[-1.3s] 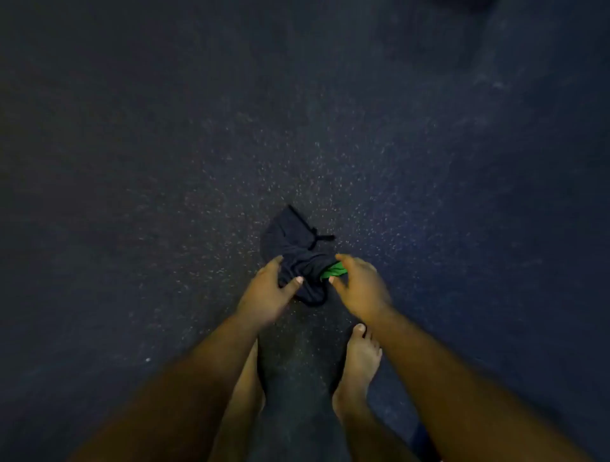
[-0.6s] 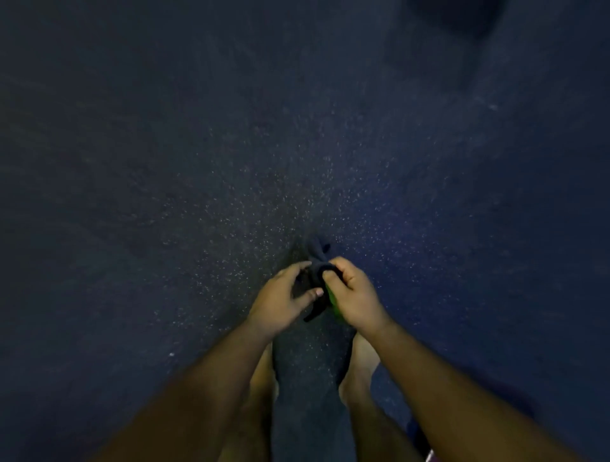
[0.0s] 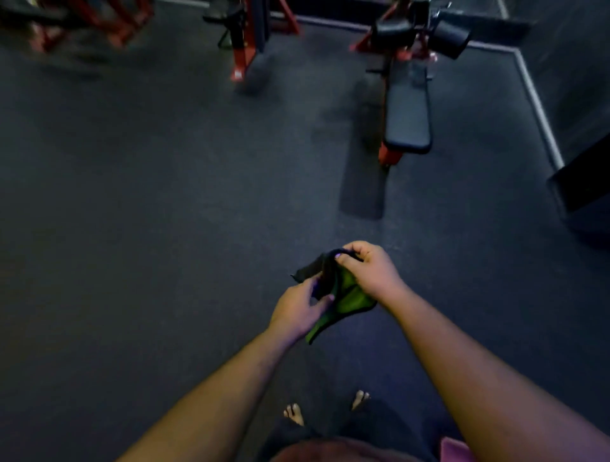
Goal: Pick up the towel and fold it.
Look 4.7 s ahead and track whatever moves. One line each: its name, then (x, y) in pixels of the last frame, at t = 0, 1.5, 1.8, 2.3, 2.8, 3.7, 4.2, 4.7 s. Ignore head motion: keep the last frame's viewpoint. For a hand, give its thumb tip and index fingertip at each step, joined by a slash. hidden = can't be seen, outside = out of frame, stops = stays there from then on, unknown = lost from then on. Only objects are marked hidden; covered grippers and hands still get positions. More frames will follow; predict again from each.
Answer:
dark gray and green towel: (335, 289) (301, 69) (312, 47) (337, 6) outside outside (431, 4) (433, 47)
left hand: (332, 297)/(327, 275) (312, 53)/(316, 45) (315, 19)/(323, 15) outside outside outside (433, 0)/outside (436, 47)/(438, 48)
right hand: (336, 257)/(336, 257) (336, 52)/(323, 38) (336, 29)/(335, 26) outside outside outside (438, 10)/(450, 11) (438, 53)/(443, 52)

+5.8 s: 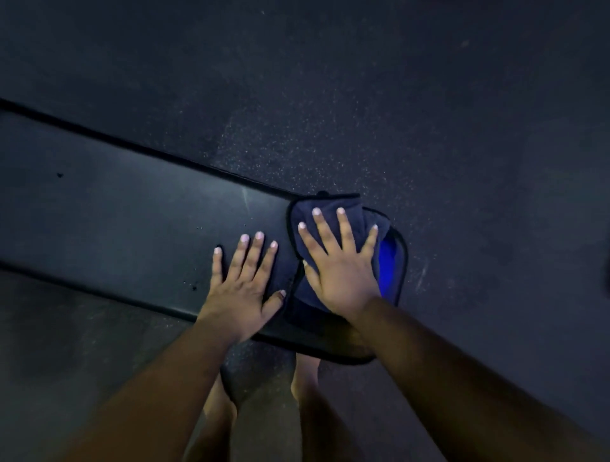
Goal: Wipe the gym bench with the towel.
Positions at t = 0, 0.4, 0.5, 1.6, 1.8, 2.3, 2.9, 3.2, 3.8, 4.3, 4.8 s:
dark gray and green towel: (334, 250) (338, 243) (312, 222) (336, 273) (277, 255) (214, 269) (309, 333) (336, 320) (344, 249) (348, 262) (373, 258)
left hand: (282, 292)/(271, 243) (283, 291)/(269, 240) (282, 290)/(268, 240) (343, 328)/(300, 323) (343, 327)/(299, 323) (341, 327)/(294, 334) (366, 366)/(326, 393) (369, 370)/(326, 388) (344, 324)/(302, 342) (358, 289)/(313, 284) (377, 257)/(357, 263)
right hand: (307, 263)/(306, 225) (312, 264)/(309, 225) (293, 244)/(284, 207) (340, 307)/(309, 279) (280, 285)/(243, 271) (231, 295)/(187, 292) (340, 361)/(296, 357) (364, 353)/(313, 350) (339, 279)/(303, 254) (322, 262)/(309, 260) (380, 244)/(391, 262)

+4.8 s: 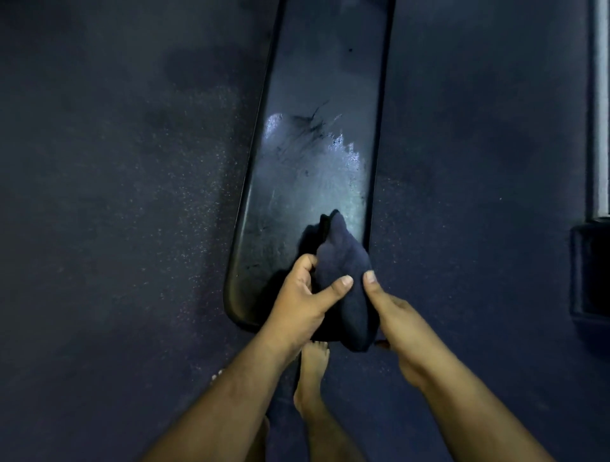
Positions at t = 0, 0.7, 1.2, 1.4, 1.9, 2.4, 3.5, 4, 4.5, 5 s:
dark gray and green towel: (345, 279) (522, 427) (463, 179) (408, 55) (315, 148) (298, 91) (269, 201) (246, 254) (261, 280) (301, 223)
left hand: (347, 282)/(335, 269) (478, 440)/(389, 337) (425, 190)/(397, 142) (355, 121)/(358, 79) (290, 207)/(258, 184) (297, 216)/(263, 186) (284, 262)/(241, 252) (275, 322)/(230, 324) (282, 332)/(237, 334) (303, 291)/(260, 288)
right hand: (364, 276)/(341, 301) outside (526, 162)/(488, 138) (472, 83)/(463, 46) (292, 180)/(297, 139) (269, 111)/(270, 84) (290, 221)/(257, 211) (247, 281)/(215, 270) (264, 309)/(234, 296) (306, 256)/(286, 236)

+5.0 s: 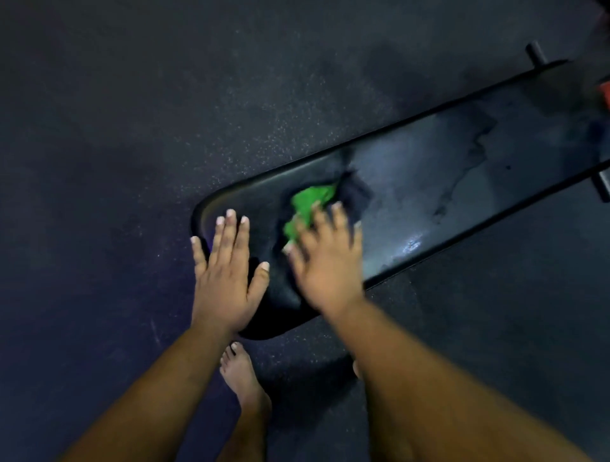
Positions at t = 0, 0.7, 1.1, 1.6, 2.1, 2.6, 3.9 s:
dark gray and green towel: (324, 221) (415, 229) (473, 196) (493, 141) (544, 138) (552, 121) (606, 152)
left hand: (262, 262)/(240, 220) (375, 226)/(362, 184) (414, 193)/(404, 157) (469, 132)/(463, 98) (481, 145)/(489, 103) stops
right hand: (297, 245)/(303, 217) (394, 245)/(401, 218) (445, 208)/(456, 188) (468, 158)/(469, 135) (529, 144)/(536, 120) (516, 121)/(533, 108) (590, 137)/(602, 134)

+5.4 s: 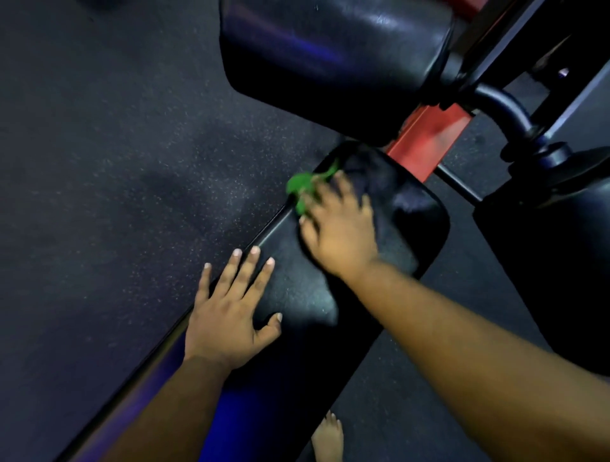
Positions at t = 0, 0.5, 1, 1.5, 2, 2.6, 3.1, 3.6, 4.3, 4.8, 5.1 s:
dark gray and green towel: (330, 202) (316, 191) (409, 226) (388, 178) (420, 220) (355, 269) (276, 283) (200, 332) (284, 387) (184, 446) (171, 429)
left hand: (274, 315)/(265, 261) (274, 315)/(265, 262) (275, 315)/(265, 263) (273, 316)/(265, 263) (273, 316)/(266, 263) (276, 312)/(262, 258) (244, 333)/(226, 282) (149, 452)/(128, 394) outside/(119, 448) outside outside
right hand: (304, 217)/(306, 192) (298, 224)/(291, 202) (381, 237)/(387, 215) (362, 181)/(368, 165) (392, 216)/(406, 195) (321, 288)/(337, 260) (253, 331)/(249, 287) (196, 378)/(189, 336) (253, 410)/(273, 369) outside/(165, 425) (135, 453)/(152, 399)

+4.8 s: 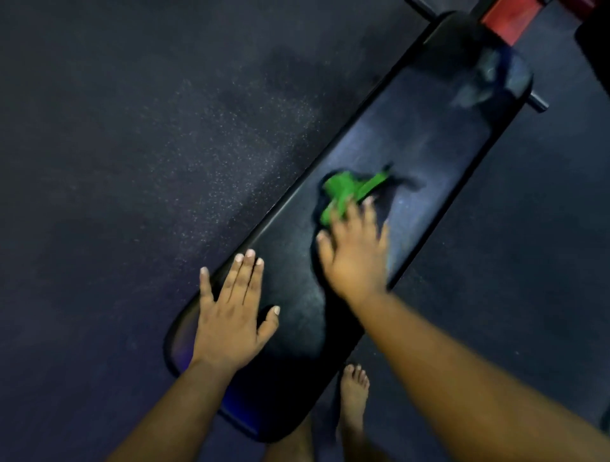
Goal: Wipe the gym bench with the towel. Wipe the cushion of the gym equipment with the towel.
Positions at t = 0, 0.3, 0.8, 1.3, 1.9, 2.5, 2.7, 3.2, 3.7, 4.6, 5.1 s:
dark gray and green towel: (355, 211) (340, 205) (321, 235) (212, 290) (307, 365) outside outside hidden hidden hidden hidden
left hand: (272, 306)/(254, 262) (246, 339)/(219, 294) (223, 396)/(193, 341) (194, 403)/(142, 343) (233, 436)/(216, 354) outside/(218, 460) outside unknown
right hand: (322, 234)/(333, 205) (315, 220)/(318, 191) (299, 248)/(307, 217) (180, 323)/(191, 290) (305, 400)/(303, 368) outside outside unknown

